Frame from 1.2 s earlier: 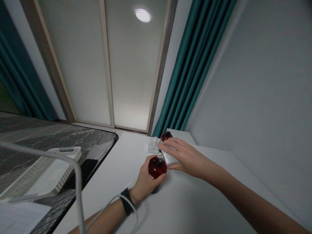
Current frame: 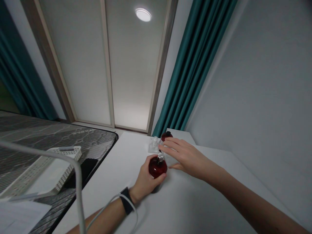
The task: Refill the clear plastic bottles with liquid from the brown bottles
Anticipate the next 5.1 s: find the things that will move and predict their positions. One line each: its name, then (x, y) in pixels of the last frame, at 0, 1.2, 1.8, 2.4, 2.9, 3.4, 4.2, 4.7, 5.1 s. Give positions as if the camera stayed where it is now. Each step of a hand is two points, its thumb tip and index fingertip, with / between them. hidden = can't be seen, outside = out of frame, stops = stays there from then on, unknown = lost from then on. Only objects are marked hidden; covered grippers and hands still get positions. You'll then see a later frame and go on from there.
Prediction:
brown bottle: (158, 170) (158, 170) (158, 169) (158, 170) (158, 170) (159, 171) (161, 168) (163, 164) (164, 162)
clear square plastic bottle: (170, 156) (169, 156) (169, 154) (169, 150) (169, 150) (177, 158) (180, 163) (186, 157) (176, 140)
left hand: (163, 174)/(158, 157) (163, 174)/(158, 157) (163, 174)/(158, 156) (164, 174)/(158, 157) (164, 175)/(159, 157) (164, 178)/(160, 159) (160, 166)/(163, 154) (164, 166)/(168, 151) (162, 140)/(164, 133)
right hand: (169, 166)/(158, 148) (170, 164)/(158, 150) (168, 158)/(158, 151) (169, 157)/(158, 153) (170, 158)/(158, 153) (175, 167)/(175, 147) (180, 167)/(182, 156) (184, 160)/(189, 150) (175, 147)/(180, 132)

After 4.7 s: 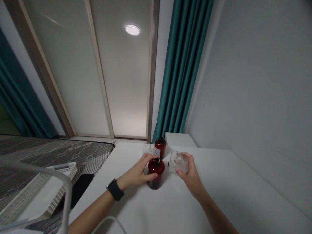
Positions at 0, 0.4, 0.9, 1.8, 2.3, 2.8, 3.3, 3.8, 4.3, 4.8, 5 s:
clear square plastic bottle: (178, 162) (166, 146) (157, 142) (157, 145) (158, 146) stops
left hand: (156, 175)/(160, 159) (151, 147)/(154, 140) (154, 143)/(156, 135) (153, 154)/(158, 138) stops
right hand: (177, 167)/(181, 155) (165, 154)/(170, 138) (158, 150)/(160, 135) (163, 154)/(161, 142) (164, 155)/(161, 143) (164, 155)/(161, 144) stops

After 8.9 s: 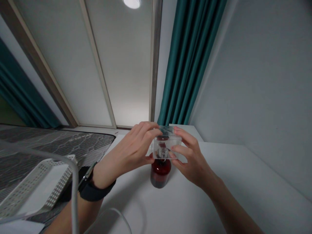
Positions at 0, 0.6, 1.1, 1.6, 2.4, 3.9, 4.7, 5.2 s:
clear square plastic bottle: (167, 142) (167, 142) (165, 145) (160, 145) (135, 159) (139, 162) stops
left hand: (154, 149)/(162, 136) (154, 150)/(163, 136) (154, 154)/(163, 135) (152, 155)/(161, 130) (132, 165)/(131, 147) (135, 169)/(135, 152) stops
right hand: (174, 152)/(169, 151) (175, 153)/(169, 149) (173, 155)/(168, 145) (168, 148)/(167, 134) (174, 168)/(170, 157) (178, 163)/(172, 159) (173, 162)/(173, 162) (180, 155)/(181, 157)

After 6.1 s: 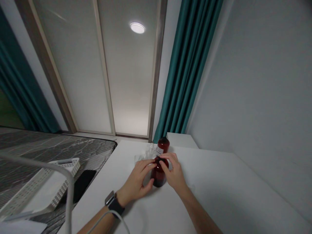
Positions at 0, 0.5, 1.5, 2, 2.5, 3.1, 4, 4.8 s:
black bottle cap: (160, 159) (163, 160) (162, 160) (163, 160) (163, 159) (163, 160) (163, 160) (168, 155)
left hand: (151, 179)/(158, 165) (152, 179)/(159, 165) (157, 161)/(158, 157) (159, 156)/(158, 156) (164, 161)/(162, 158) (164, 162)/(161, 159) (163, 163)/(164, 160) (141, 170)/(140, 155)
right hand: (162, 161)/(159, 159) (164, 163)/(164, 157) (164, 166)/(166, 153) (163, 167)/(166, 152) (163, 167)/(167, 152) (161, 170)/(167, 152) (160, 171)/(164, 154) (163, 164)/(168, 151)

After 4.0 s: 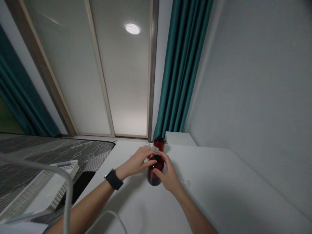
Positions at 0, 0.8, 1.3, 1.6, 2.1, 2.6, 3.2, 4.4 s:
brown bottle: (156, 171) (157, 165) (178, 157) stops
clear square plastic bottle: hidden (137, 163) (138, 163) (139, 164) (140, 164) (141, 167) (142, 171) (153, 178)
black bottle cap: (157, 158) (162, 152) (182, 147) stops
white pump dispenser with tube: (185, 183) (185, 183) (185, 183) (185, 183) (185, 183) (177, 177) (152, 172) (148, 172)
left hand: (157, 160)/(158, 157) (137, 168)/(136, 154) (138, 167)/(137, 155) (138, 167)/(137, 155) (139, 169)/(135, 156) (140, 172)/(139, 157) (145, 179)/(145, 159) (153, 190)/(153, 169)
right hand: (155, 168)/(159, 152) (158, 162)/(163, 149) (176, 152)/(182, 143) (180, 153)/(190, 143) (182, 178)/(179, 173) (178, 175)/(177, 172) (164, 171)/(161, 167) (157, 177)/(162, 156)

